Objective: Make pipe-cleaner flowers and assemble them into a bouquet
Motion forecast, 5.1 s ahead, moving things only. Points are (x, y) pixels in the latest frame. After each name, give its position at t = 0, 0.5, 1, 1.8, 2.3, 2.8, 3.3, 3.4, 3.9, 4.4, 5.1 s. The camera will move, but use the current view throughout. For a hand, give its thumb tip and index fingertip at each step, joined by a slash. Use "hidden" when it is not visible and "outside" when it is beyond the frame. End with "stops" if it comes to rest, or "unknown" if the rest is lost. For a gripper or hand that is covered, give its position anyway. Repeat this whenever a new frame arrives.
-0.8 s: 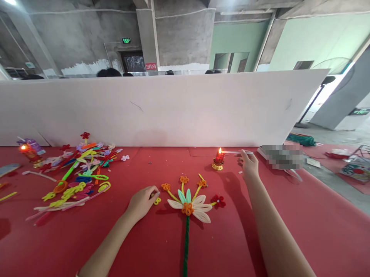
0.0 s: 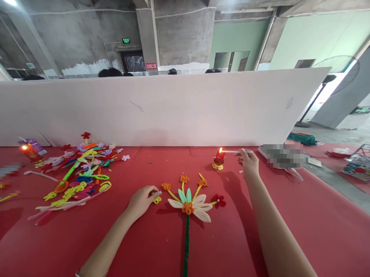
translucent hot-glue stick: (238, 152) (237, 152) (238, 152) (270, 137) (226, 155) (205, 192) (205, 192) (204, 196) (203, 204) (202, 208) (184, 203)
small yellow pipe-cleaner flower: (157, 200) (156, 195) (155, 194) (156, 191) (165, 191) (175, 201) (177, 203) (180, 204) (182, 206) (182, 208) (151, 195)
left hand: (160, 191)/(158, 196) (157, 186)/(156, 191) (156, 185)/(155, 191) (158, 186)/(157, 192) (167, 191)/(167, 192) (173, 200)/(174, 200) (179, 204)/(180, 198) (181, 205)/(183, 198) (184, 207)/(180, 201) (184, 208)/(177, 200) (151, 196)/(148, 188)
right hand: (240, 149)/(240, 151) (241, 149)/(240, 151) (241, 149)/(240, 151) (283, 142)/(279, 137) (228, 154)/(231, 156) (203, 189)/(200, 192) (194, 194)/(196, 200) (194, 196)/(196, 203) (191, 207)/(192, 211) (191, 209)/(191, 214) (179, 204)/(176, 206)

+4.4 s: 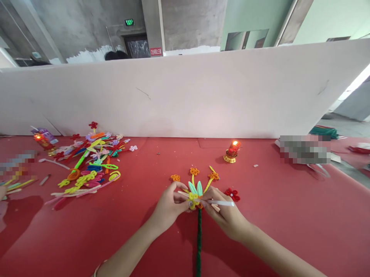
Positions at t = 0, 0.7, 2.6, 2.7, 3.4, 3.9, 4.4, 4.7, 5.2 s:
translucent hot-glue stick: (216, 202) (196, 195) (184, 195) (185, 194) stops
small yellow pipe-cleaner flower: (194, 201) (161, 185) (171, 197) (171, 197) (172, 195) stops
left hand: (196, 201)/(188, 192) (160, 186)/(157, 178) (171, 197)/(170, 189) (171, 197)/(170, 189) (173, 194)/(168, 187) (171, 191)/(168, 184) (172, 192)/(169, 184) (174, 192)/(170, 185) (176, 194)/(170, 185)
right hand: (204, 202)/(204, 208) (190, 196)/(187, 198) (183, 198)/(183, 201) unknown

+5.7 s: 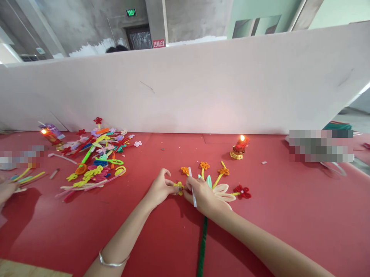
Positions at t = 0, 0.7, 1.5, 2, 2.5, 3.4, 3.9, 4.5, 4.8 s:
translucent hot-glue stick: (193, 187) (195, 183) (202, 175) (255, 187) (256, 183) (252, 169) (247, 172) (261, 172) (262, 176)
left hand: (182, 186)/(170, 177) (176, 175)/(173, 173) (170, 172)/(169, 171) (184, 166)/(177, 163) (190, 170)/(177, 162) (185, 165)/(177, 162) (186, 164)/(180, 161) (182, 189)/(178, 183) (181, 190)/(177, 185)
right hand: (188, 191)/(191, 192) (190, 186)/(192, 188) (193, 176)/(197, 178) (243, 186)/(246, 188) (247, 184)/(248, 185) (245, 175)/(245, 173) (242, 175)/(243, 174) (250, 172)/(254, 174) (252, 177)/(257, 179)

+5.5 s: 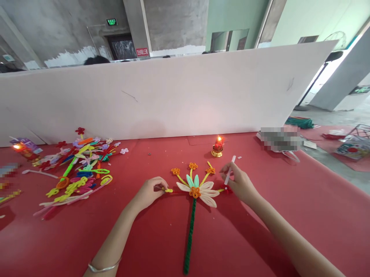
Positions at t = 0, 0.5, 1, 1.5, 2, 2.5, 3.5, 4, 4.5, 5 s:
translucent hot-glue stick: (230, 170) (181, 186) (182, 189) (182, 189) (182, 189) (182, 187) (185, 184) (210, 160) (198, 220) (197, 235)
left hand: (165, 190)/(166, 191) (171, 191)/(169, 189) (170, 194)/(169, 192) (171, 194)/(171, 193) (170, 187)/(165, 182) (168, 189)/(164, 179) (169, 173)/(165, 170) (173, 177)/(167, 171) stops
right hand: (222, 176)/(224, 175) (177, 191)/(177, 190) (180, 193)/(179, 193) (179, 194)/(179, 192) (180, 193)/(178, 191) (180, 193)/(179, 192) (183, 187)/(182, 188) (202, 165)/(203, 164) (201, 217)/(197, 224) (195, 234)/(194, 243)

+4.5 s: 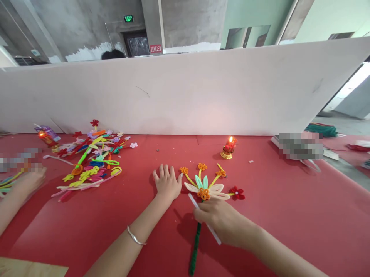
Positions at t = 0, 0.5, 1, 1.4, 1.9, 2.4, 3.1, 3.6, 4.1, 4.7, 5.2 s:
translucent hot-glue stick: (205, 219) (202, 233) (230, 215) (288, 200) (251, 187) (253, 181) (229, 188) (230, 187) (246, 182) (269, 138) (247, 141)
small yellow pipe-cleaner flower: hidden hidden (175, 178) (185, 148) (199, 148) (193, 165) (193, 164) (192, 165) (185, 167) stops
pipe-cleaner bouquet with green stem: (203, 195) (203, 193) (205, 179) (199, 182) (195, 179) (189, 183) (186, 185) (185, 185) (179, 189) stops
left hand: (181, 174)/(173, 167) (181, 174)/(172, 167) (154, 157)/(159, 160) (147, 153)/(158, 159) (156, 161)/(168, 167) (165, 173)/(165, 171) (115, 170)/(112, 165) unknown
right hand: (208, 216)/(203, 223) (201, 233)/(199, 241) (219, 209)/(215, 214) (268, 185)/(268, 192) (239, 174)/(240, 180) (234, 180)/(244, 180) (220, 193)/(223, 192) (219, 192)/(222, 191) (243, 176)/(232, 170) (264, 133)/(267, 132) (245, 142)/(247, 141)

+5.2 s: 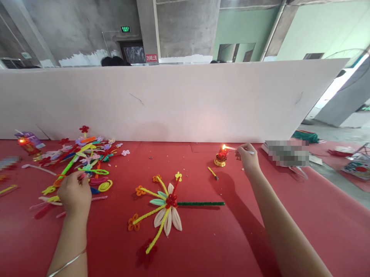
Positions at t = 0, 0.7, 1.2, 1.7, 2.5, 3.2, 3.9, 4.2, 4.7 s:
translucent hot-glue stick: (239, 150) (242, 151) (241, 152) (242, 151) (242, 152) (252, 148) (199, 163) (193, 170) (192, 171)
small pink pipe-cleaner flower: (83, 177) (133, 167) (136, 175) (138, 172) (137, 177) (132, 170) (165, 174) (172, 177) (172, 177)
left hand: (87, 174)/(86, 171) (132, 170)/(126, 168) (139, 171)/(137, 174) (139, 173)/(138, 172) (140, 172)/(139, 172) (136, 163)/(133, 170) (167, 174)/(165, 181) (173, 178)/(171, 186) (173, 178)/(172, 186)
right hand: (237, 151)/(240, 150) (240, 149)/(242, 149) (238, 150)/(241, 149) (239, 150)/(241, 149) (239, 149)/(242, 149) (254, 145)/(257, 148) (190, 163)/(194, 165) (183, 169)/(189, 173) (181, 170)/(187, 174)

